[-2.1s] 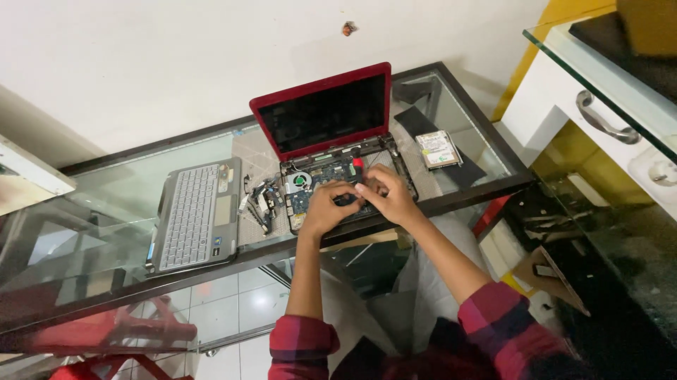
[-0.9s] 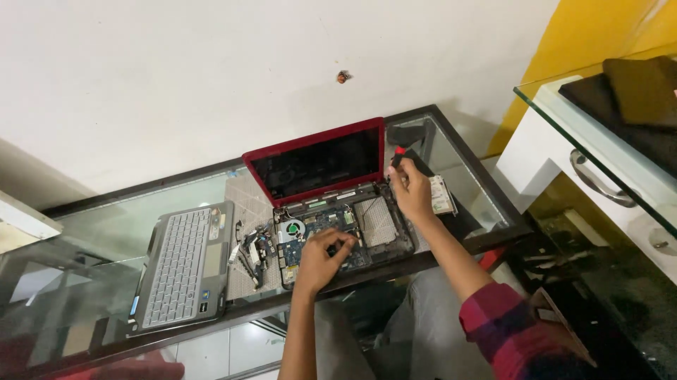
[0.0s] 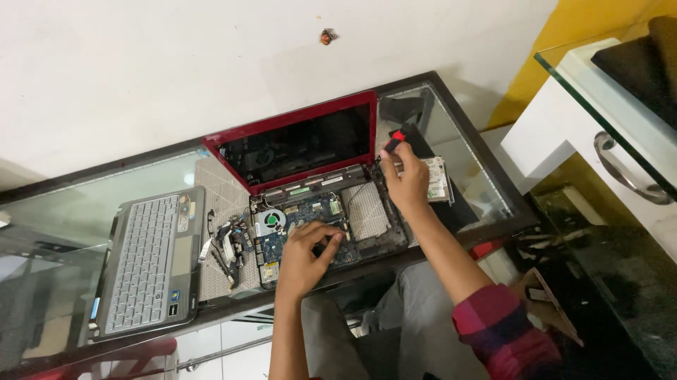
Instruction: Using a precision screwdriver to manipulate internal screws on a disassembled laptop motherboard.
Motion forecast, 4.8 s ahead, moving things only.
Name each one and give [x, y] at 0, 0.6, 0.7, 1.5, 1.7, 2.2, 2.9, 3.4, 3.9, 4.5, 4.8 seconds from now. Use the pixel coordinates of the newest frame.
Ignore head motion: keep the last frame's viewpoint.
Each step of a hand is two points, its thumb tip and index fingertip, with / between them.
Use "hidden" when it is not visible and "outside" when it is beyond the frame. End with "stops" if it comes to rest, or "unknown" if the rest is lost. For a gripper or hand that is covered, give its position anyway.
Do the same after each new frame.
red and black precision screwdriver: [389, 148] [386, 150] [386, 146] [385, 146] [382, 147] [383, 146] [383, 145] [383, 156] [379, 156] [393, 155] [394, 155]
right hand: [381, 151]/[386, 153] [379, 157]/[384, 155] [379, 156]/[384, 153] [378, 157]/[383, 155] [377, 158]/[381, 158] [378, 158]/[377, 157] [379, 157]/[377, 155] [368, 165]/[386, 162] [373, 166]/[385, 141] [392, 154]/[384, 151] [393, 152]/[385, 153]

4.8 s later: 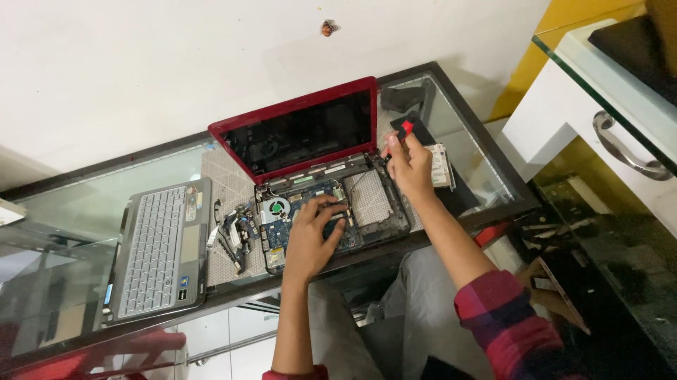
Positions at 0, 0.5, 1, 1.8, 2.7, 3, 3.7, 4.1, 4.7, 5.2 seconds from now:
red and black precision screwdriver: [396, 141] [394, 142] [392, 143] [386, 143] [351, 181] [355, 182] [401, 186] stops
left hand: [342, 219]/[346, 209] [342, 218]/[347, 208] [343, 219]/[347, 209] [343, 218]/[347, 208] [339, 218]/[344, 208] [325, 216]/[333, 210] [340, 220]/[344, 218] [377, 219]/[378, 211] stops
right hand: [395, 138]/[387, 139] [392, 140]/[386, 142] [389, 142]/[384, 144] [379, 147]/[379, 150] [348, 189]/[347, 184] [353, 190]/[353, 188] [402, 186]/[395, 186] stops

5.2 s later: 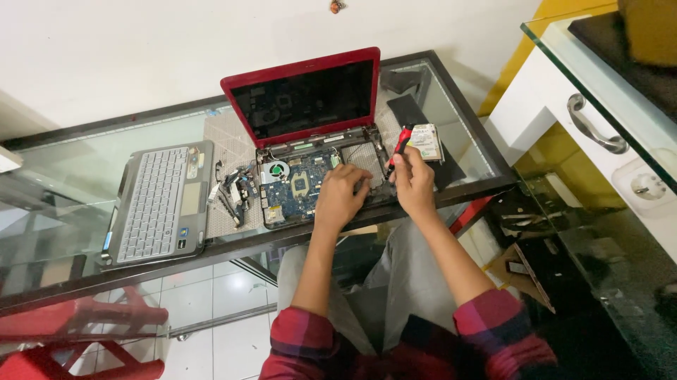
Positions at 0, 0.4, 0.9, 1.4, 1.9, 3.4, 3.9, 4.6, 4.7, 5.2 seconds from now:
red and black precision screwdriver: [397, 153] [396, 155] [393, 156] [395, 156] [390, 157] [398, 158] [400, 158] [379, 149] [378, 148] [314, 139]
left hand: [368, 184]/[371, 180] [367, 183]/[370, 181] [369, 185]/[371, 182] [371, 185]/[373, 181] [371, 188]/[372, 181] [375, 186]/[373, 182] [369, 179]/[369, 171] [286, 172]/[290, 161] [283, 176]/[282, 165] [272, 175]/[276, 163]
right hand: [400, 156]/[393, 153] [398, 158]/[391, 156] [395, 160]/[389, 159] [397, 160]/[392, 158] [384, 165]/[388, 161] [392, 161]/[389, 156] [391, 162]/[392, 150] [381, 145]/[389, 141] [379, 147]/[389, 145] [314, 137]/[321, 127]

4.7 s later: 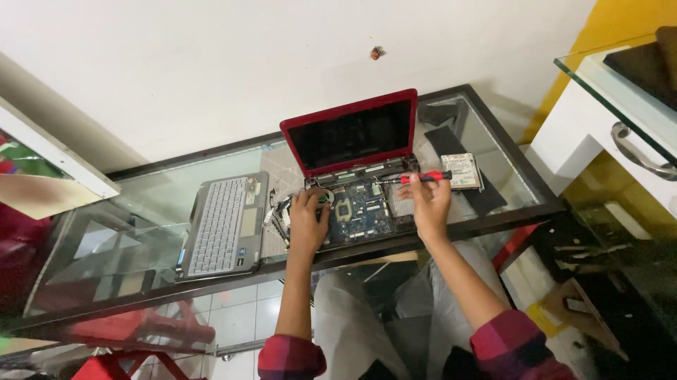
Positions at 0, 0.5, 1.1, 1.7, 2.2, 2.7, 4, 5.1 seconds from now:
red and black precision screwdriver: [414, 178] [355, 170] [339, 180] [345, 176] [351, 175] [351, 176] [338, 182] [339, 181]
left hand: [327, 203]/[326, 193] [317, 203]/[321, 192] [312, 199]/[320, 190] [310, 203]/[324, 193] [311, 199]/[326, 199] [316, 202]/[325, 196] [310, 201]/[311, 192] [308, 206]/[311, 193]
right hand: [414, 177]/[424, 175] [355, 169]/[361, 160] [335, 183]/[339, 172] [345, 176]/[350, 168] [350, 173]/[355, 167] [351, 173]/[356, 167] [337, 181]/[339, 179] [335, 182]/[339, 177]

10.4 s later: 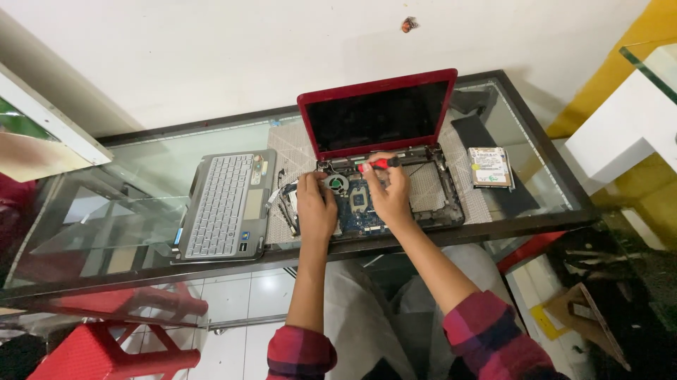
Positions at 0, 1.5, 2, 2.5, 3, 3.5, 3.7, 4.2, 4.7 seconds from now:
red and black precision screwdriver: [369, 166] [377, 170] [387, 163] [398, 182] [391, 189] stops
left hand: [326, 192]/[326, 179] [348, 187]/[354, 182] [342, 188]/[347, 180] [357, 191]/[355, 189] [347, 193]/[349, 189] [348, 193]/[353, 188] [346, 193]/[349, 188] [349, 193]/[351, 188] [356, 196]/[355, 192]
right hand: [367, 163]/[371, 165] [384, 161]/[383, 161] [394, 157]/[396, 155] [400, 179]/[402, 175] [392, 189]/[395, 183] [395, 189]/[397, 181] [394, 188]/[397, 180] [394, 188]/[397, 181] [397, 183]/[398, 181]

